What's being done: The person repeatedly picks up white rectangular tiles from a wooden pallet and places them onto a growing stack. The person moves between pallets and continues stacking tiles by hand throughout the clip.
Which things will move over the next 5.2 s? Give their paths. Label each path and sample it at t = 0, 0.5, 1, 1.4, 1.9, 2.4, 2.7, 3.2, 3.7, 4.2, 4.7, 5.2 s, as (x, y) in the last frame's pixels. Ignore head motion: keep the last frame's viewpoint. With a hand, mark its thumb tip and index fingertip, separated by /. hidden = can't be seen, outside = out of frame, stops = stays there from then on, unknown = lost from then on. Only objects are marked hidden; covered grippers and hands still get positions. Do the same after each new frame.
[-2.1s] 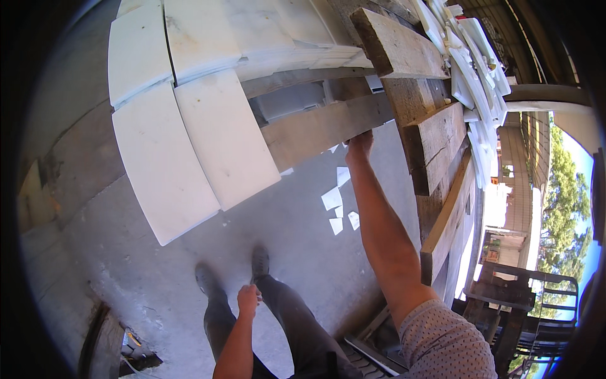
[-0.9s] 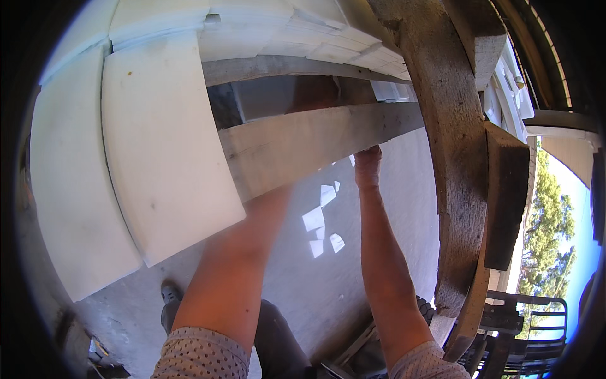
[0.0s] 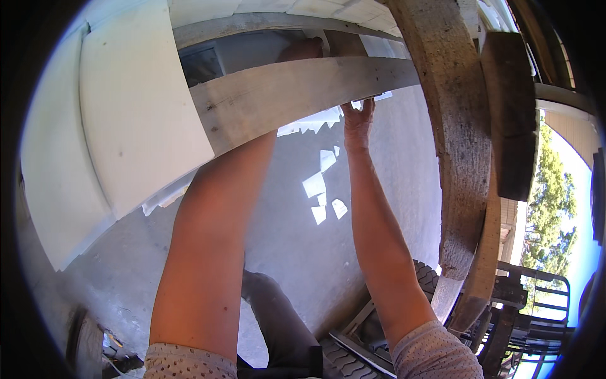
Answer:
bunch of rectangular white marble tiles: hidden hidden hidden hidden (470, 91) (470, 91) (470, 92) (463, 88) (477, 57) (467, 22) hidden hidden
bunch of stained broken marble tiles: hidden hidden hidden (491, 29) (491, 29) (477, 30) (483, 39) (495, 63) (525, 38) hidden hidden hidden
left hand: (304, 69)/(297, 52) (249, 274)/(241, 256) (103, 343)/(102, 332) unknown
right hand: (337, 96)/(361, 79) (269, 320)/(270, 303) (550, 311)/(537, 267) (513, 40)/(513, 45) (473, 15)/(470, 19) (500, 43)/(490, 44) (519, 102)/(504, 97) (512, 96)/(494, 90) (536, 70)/(514, 57) unknown

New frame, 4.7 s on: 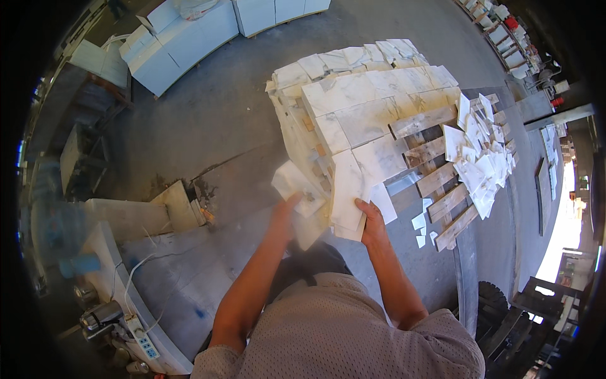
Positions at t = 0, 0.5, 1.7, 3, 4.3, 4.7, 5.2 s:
bunch of rectangular white marble tiles: (348, 199) (340, 161) (305, 118) (303, 74) (304, 68) stops
bunch of stained broken marble tiles: (303, 197) (280, 139) (301, 88) hidden hidden hidden hidden
bunch of angular white marble pieces: hidden hidden (472, 174) (472, 174) (472, 174) (467, 185) (467, 176)
left hand: (300, 195)/(303, 190) (276, 136)/(283, 137) (302, 91)/(302, 87) (298, 70)/(296, 74) (352, 97)/(358, 88) (353, 105)/(359, 96) (352, 105)/(359, 95)
right hand: (358, 201)/(351, 194) (347, 155)/(339, 152) (307, 117)/(306, 121) (299, 77)/(305, 86) (428, 153)/(426, 160) (464, 193)/(457, 196) (463, 179)/(458, 191)

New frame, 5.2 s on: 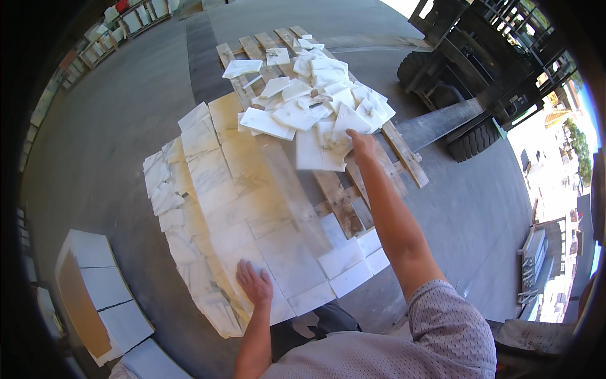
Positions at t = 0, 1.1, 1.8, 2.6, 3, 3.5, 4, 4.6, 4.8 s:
bunch of angular white marble pieces: (347, 128) (252, 226) (206, 282) stops
left hand: (262, 270)/(248, 262) (239, 270)/(241, 263) (198, 286)/(197, 283) (191, 289)/(195, 283) (203, 291)/(199, 289) (200, 286)/(191, 285) (256, 246)/(242, 236) stops
right hand: (348, 134)/(356, 137) (270, 224)/(267, 218) (211, 270)/(210, 256) (215, 290)/(219, 277) (221, 284)/(222, 277) (271, 254)/(271, 247) (365, 133)/(378, 131) (372, 104)/(395, 111) (368, 101)/(395, 102)

